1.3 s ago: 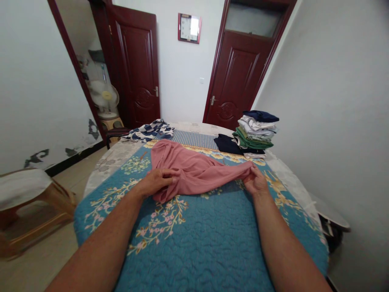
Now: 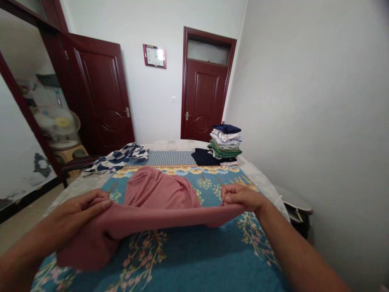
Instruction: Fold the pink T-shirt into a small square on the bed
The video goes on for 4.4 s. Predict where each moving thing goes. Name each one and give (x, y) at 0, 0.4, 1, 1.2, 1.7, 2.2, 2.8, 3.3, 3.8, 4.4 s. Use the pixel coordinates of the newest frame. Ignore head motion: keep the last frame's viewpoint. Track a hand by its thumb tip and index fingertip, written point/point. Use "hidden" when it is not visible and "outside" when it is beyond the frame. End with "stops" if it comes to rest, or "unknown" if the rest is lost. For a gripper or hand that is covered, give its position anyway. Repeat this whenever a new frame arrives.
pink T-shirt: (155, 209) (167, 134) (178, 165) (180, 172) (180, 183) stops
left hand: (113, 200)/(109, 207) (127, 87)/(118, 90) (146, 167)/(143, 170) (147, 196)/(141, 201) (151, 223)/(144, 229) (125, 208)/(121, 214) (116, 227)/(115, 231) (127, 222)/(127, 212) (109, 234)/(117, 230) (104, 242)/(111, 240)
right hand: (224, 201)/(223, 202) (228, 91)/(225, 95) (224, 166)/(223, 168) (224, 180)/(223, 182) (233, 191)/(231, 190) (234, 193)/(233, 191) (235, 193)/(233, 192) (234, 193)/(233, 192) (235, 193)/(234, 192) (231, 205)/(224, 200)

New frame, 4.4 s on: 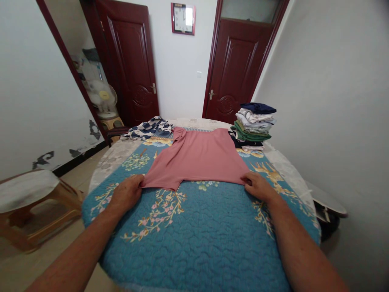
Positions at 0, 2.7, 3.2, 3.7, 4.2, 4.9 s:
pink T-shirt: (198, 157) (190, 163) (190, 163) (193, 162) stops
right hand: (248, 186)/(241, 180) (246, 176)/(246, 180) (246, 176)/(248, 178) (232, 179)/(231, 170) (240, 190)/(239, 178) (235, 194)/(232, 188)

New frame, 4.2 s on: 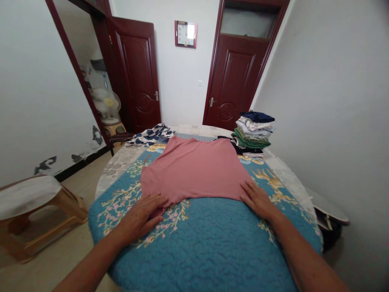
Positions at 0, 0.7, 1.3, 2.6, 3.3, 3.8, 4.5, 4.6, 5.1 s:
left hand: (161, 218)/(168, 200) (169, 206)/(178, 196) (175, 199)/(174, 203) (148, 217)/(153, 206) (137, 217)/(140, 213) (149, 177)/(142, 175) (142, 173)/(138, 174) (145, 174)/(141, 171) (167, 222)/(176, 203)
right hand: (243, 197)/(241, 185) (238, 201)/(235, 195) (183, 202)/(184, 201) (188, 202)/(182, 200) (185, 204)/(181, 204) (176, 217)/(171, 208) (184, 214)/(177, 202) (182, 215)/(175, 206) (186, 209)/(183, 198)

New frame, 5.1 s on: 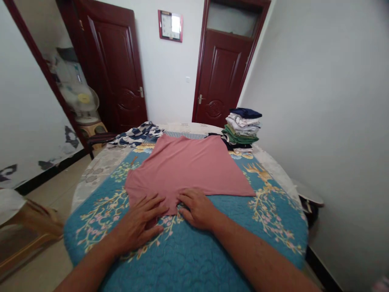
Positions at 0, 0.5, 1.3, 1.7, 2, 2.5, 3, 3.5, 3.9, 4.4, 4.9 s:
pink T-shirt: (185, 166) (188, 166) (190, 169) (190, 167) (189, 157) (190, 157) (188, 157) (188, 156) (188, 160) (191, 173) (192, 175)
left hand: (161, 228)/(170, 207) (149, 229)/(162, 213) (133, 226)/(143, 219) (138, 184)/(142, 185) (157, 143)/(155, 146) (150, 162)/(150, 156) (143, 160)/(140, 159) (140, 162)/(137, 158) (134, 168)/(133, 165) (129, 187)/(130, 181) (145, 173)/(144, 167)
right hand: (180, 212)/(176, 201) (233, 200)/(230, 188) (252, 195)/(246, 192) (246, 178)/(245, 180) (230, 153)/(230, 154) (228, 155)/(227, 153) (231, 156)/(232, 153) (234, 158)/(232, 155) (240, 164)/(237, 162) (252, 178)/(249, 176) (244, 173)/(241, 171)

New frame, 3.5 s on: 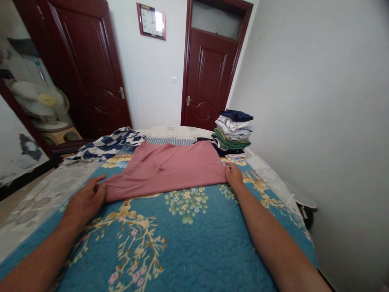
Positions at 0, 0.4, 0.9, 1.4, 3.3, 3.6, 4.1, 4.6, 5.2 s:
pink T-shirt: (173, 170) (173, 175) (176, 193) (178, 196) (177, 188) (178, 190) (178, 192) (181, 192) (177, 195)
left hand: (108, 183)/(106, 177) (97, 195)/(98, 188) (85, 228)/(90, 214) (113, 200)/(113, 190) (158, 185)/(154, 187) (157, 190)/(158, 181) (153, 190)/(148, 178) (131, 189)/(127, 188) (125, 187)/(125, 186)
right hand: (227, 167)/(225, 164) (234, 175)/(231, 171) (249, 191)/(244, 188) (239, 187)/(236, 183) (176, 219)/(171, 206) (175, 220)/(171, 204) (189, 214)/(191, 194) (229, 193)/(233, 183) (204, 201)/(202, 186)

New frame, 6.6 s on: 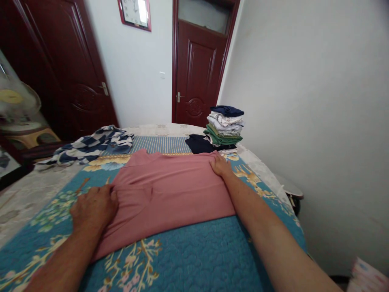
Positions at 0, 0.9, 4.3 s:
pink T-shirt: (167, 193) (175, 194) (178, 199)
left hand: (116, 191)/(111, 188) (113, 193)/(110, 192) (146, 149)/(142, 150)
right hand: (210, 160)/(213, 155) (147, 180)/(147, 171) (218, 153)/(217, 153)

